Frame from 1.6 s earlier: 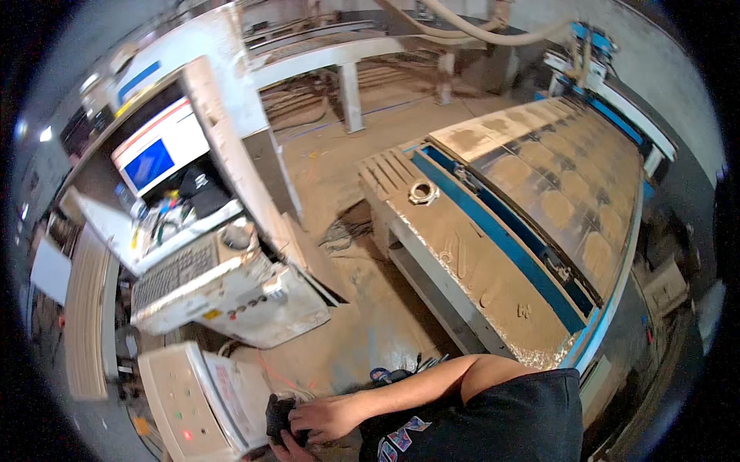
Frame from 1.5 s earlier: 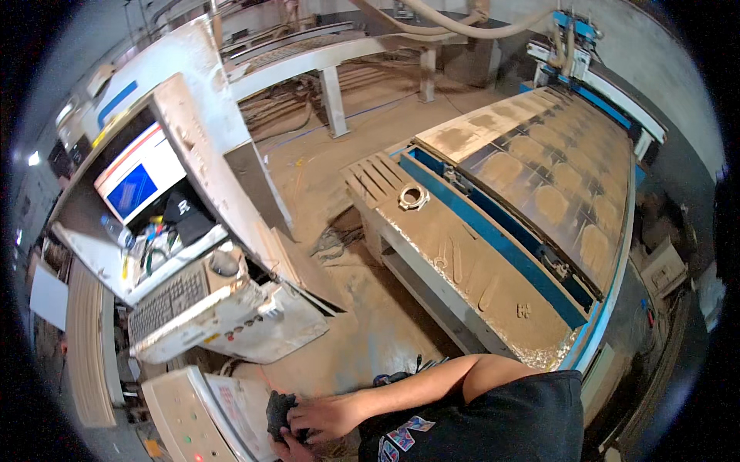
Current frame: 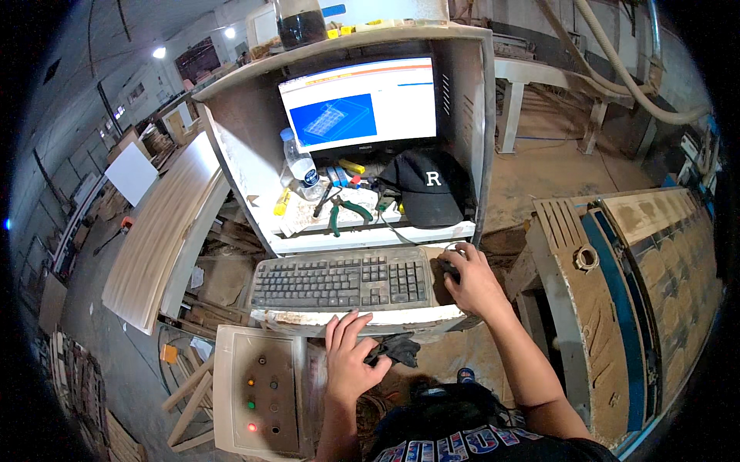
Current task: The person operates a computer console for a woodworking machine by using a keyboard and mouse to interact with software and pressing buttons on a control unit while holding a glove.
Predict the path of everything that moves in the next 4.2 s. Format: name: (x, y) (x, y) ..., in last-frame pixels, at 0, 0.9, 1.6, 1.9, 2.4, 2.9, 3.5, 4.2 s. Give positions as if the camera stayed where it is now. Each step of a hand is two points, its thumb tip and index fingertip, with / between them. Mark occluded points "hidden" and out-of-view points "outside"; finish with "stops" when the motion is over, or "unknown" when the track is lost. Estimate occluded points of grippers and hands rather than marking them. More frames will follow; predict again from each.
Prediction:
left hand: (380, 355)/(373, 350) (373, 346)/(364, 347) stops

